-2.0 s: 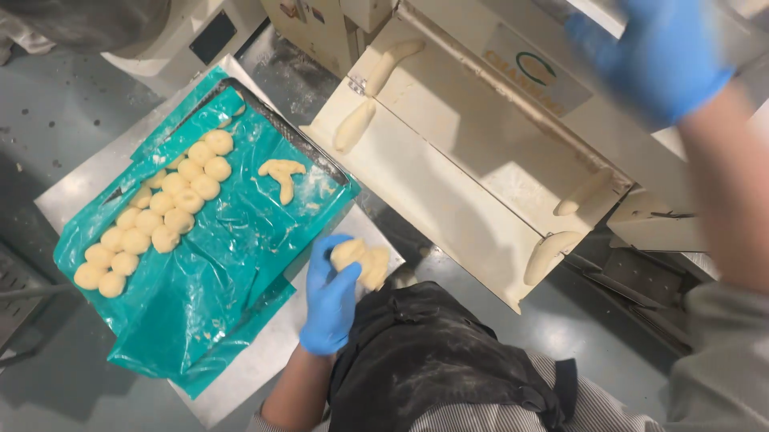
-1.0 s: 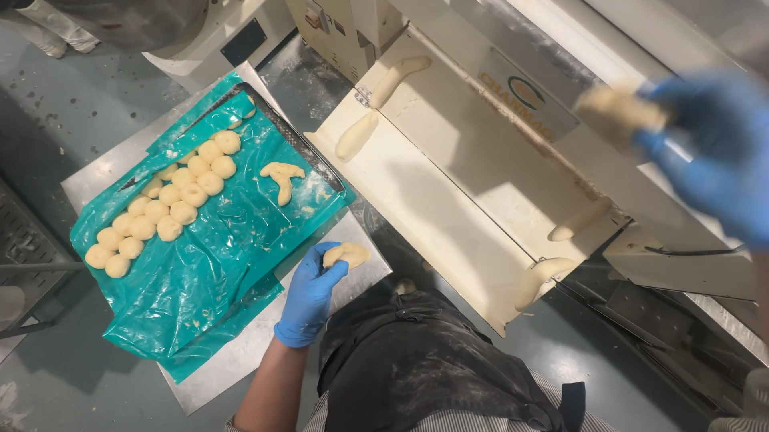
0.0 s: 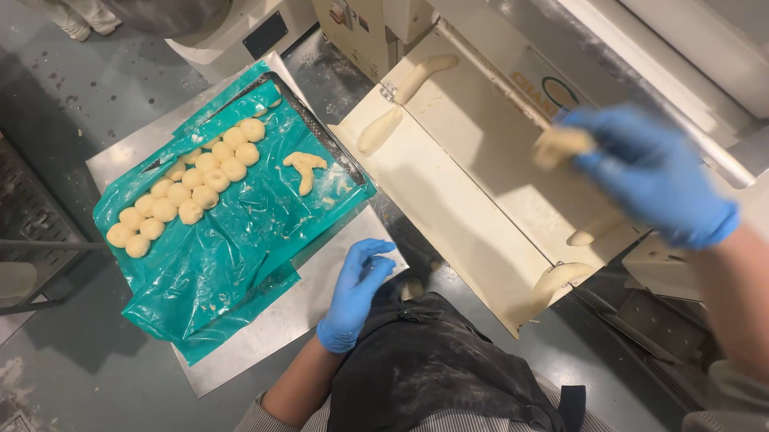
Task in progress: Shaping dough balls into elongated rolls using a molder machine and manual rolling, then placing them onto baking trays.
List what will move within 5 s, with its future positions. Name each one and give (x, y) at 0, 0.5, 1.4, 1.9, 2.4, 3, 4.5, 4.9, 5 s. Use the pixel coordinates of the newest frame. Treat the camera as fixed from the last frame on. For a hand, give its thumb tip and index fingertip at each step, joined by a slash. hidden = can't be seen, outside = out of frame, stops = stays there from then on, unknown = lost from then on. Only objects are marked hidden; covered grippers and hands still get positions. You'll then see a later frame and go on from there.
elongated dough roll: hidden (418, 173) (377, 182) (351, 215) (326, 247) (383, 290) outside outside outside
left hand: (389, 271)/(388, 246) (334, 273)/(329, 255) (292, 280)/(271, 253) (341, 251)/(336, 230) (347, 268)/(334, 237) (366, 300)/(362, 288) (733, 414)/(719, 394) (626, 307)/(616, 299) (576, 245)/(563, 240)
right hand: (579, 159)/(568, 123) (536, 82)/(541, 76) (407, 181)/(405, 181) (332, 233)/(326, 217) (346, 247)/(364, 212) (464, 381)/(470, 371) outside outside unknown

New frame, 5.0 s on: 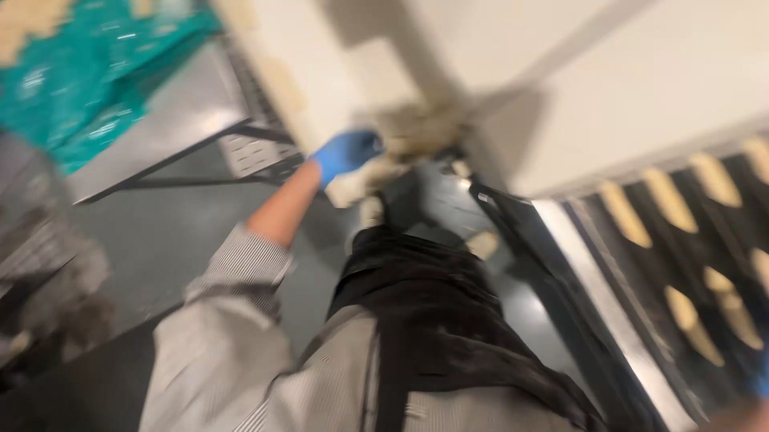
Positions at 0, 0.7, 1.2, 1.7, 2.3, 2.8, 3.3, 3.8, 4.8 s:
elongated dough roll: outside outside (748, 139) hidden hidden hidden hidden hidden hidden
elongated dough roll: hidden hidden (274, 45) (365, 68) (752, 183) outside (743, 250) hidden hidden
elongated dough roll: hidden hidden hidden hidden (319, 82) (319, 82) (319, 82) (319, 82) (218, 86)
left hand: (380, 149)/(378, 146) (271, 46)/(268, 44) (263, 33)/(274, 32) (330, 68)/(346, 65) (622, 206)/(661, 192) (658, 227)/(668, 225) (589, 205)/(597, 201) (411, 122)/(419, 115) (222, 107)/(224, 103)

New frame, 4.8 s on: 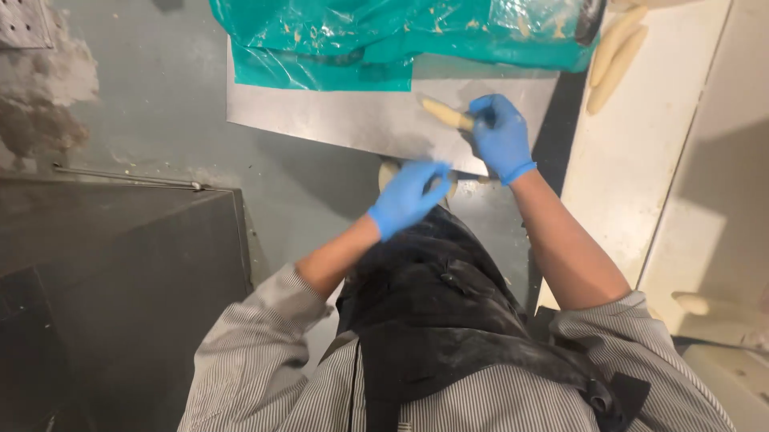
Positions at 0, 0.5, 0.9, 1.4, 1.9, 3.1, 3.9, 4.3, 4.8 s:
elongated dough roll: (447, 114) (433, 180) (460, 155) (501, 116) (503, 142) outside outside stops
left hand: (447, 183)/(448, 168) (431, 228)/(448, 196) (439, 213)/(464, 164) (464, 147)/(473, 84) (478, 151)/(483, 139) outside outside/(589, 428) (461, 337)/(462, 316) (372, 274)/(374, 251)
right hand: (476, 122)/(475, 108) (430, 215)/(456, 176) (461, 190)/(468, 154) (543, 93)/(588, 72) (531, 326)/(541, 322) outside outside (606, 318)/(596, 307) (565, 76)/(566, 72)

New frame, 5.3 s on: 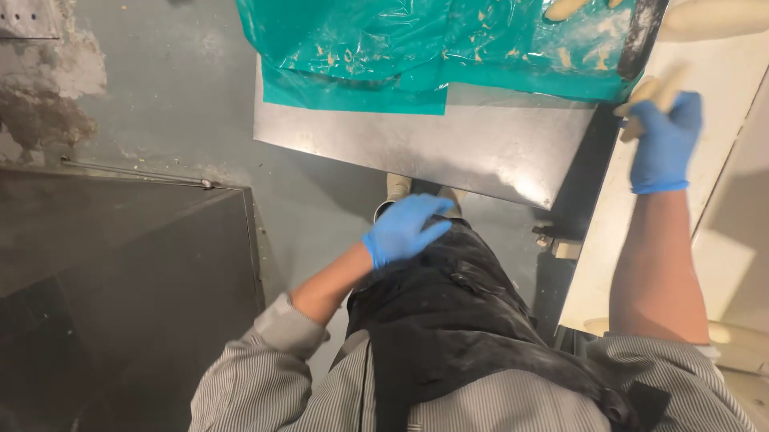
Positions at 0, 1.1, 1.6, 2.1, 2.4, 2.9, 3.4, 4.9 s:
elongated dough roll: (640, 98) (486, 159) (450, 168) (417, 175) outside outside outside hidden
left hand: (447, 226)/(449, 204) (452, 174)/(485, 144) (463, 177)/(476, 147) (405, 210)/(403, 200) outside outside outside (451, 394)/(454, 376)
right hand: (644, 107)/(659, 102) (480, 165)/(503, 127) (509, 180)/(546, 153) (477, 371)/(484, 362) outside outside outside (575, 279)/(572, 268)

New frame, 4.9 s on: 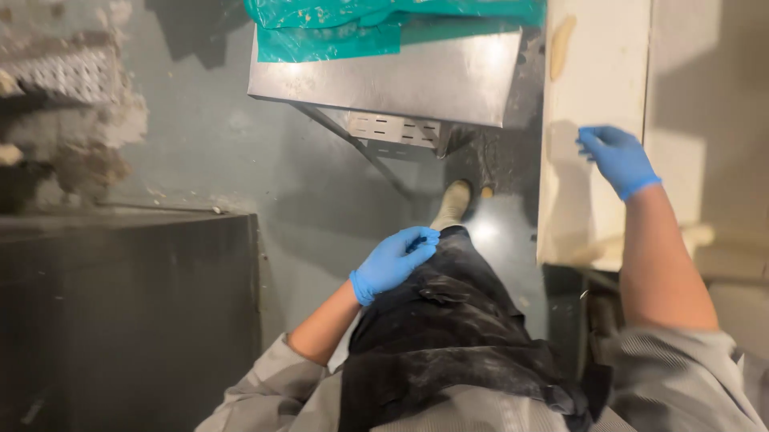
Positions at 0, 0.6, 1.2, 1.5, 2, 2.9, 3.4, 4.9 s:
elongated dough roll: (561, 46) (558, 84) (426, 100) (365, 108) (403, 115) (422, 94) (394, 128) outside
left hand: (432, 247)/(438, 235) (374, 177)/(381, 163) (402, 95)/(408, 67) (381, 161)/(389, 120) (373, 156)/(384, 120) (412, 108)/(418, 64) (389, 135)/(388, 121) outside/(609, 428)
right hand: (584, 134)/(580, 134) (551, 88)/(562, 84) (380, 61)/(385, 33) (372, 152)/(395, 110) (386, 161)/(395, 124) (446, 73)/(462, 62) (452, 271)/(465, 266) outside

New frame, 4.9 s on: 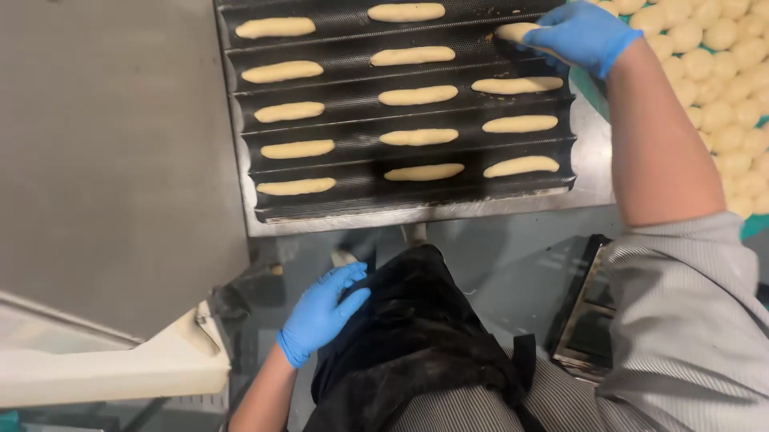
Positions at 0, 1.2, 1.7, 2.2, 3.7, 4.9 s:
dough ball: hidden hidden hidden (24, 352) (6, 395) outside
dough ball: hidden hidden hidden (52, 362) (71, 380) (99, 415)
left hand: (365, 297)/(362, 272) outside/(249, 412) outside outside (25, 425)/(18, 423) outside
right hand: (522, 38)/(533, 48) (219, 355)/(221, 340) (50, 379)/(62, 361) (15, 357)/(16, 345) (3, 387)/outside outside

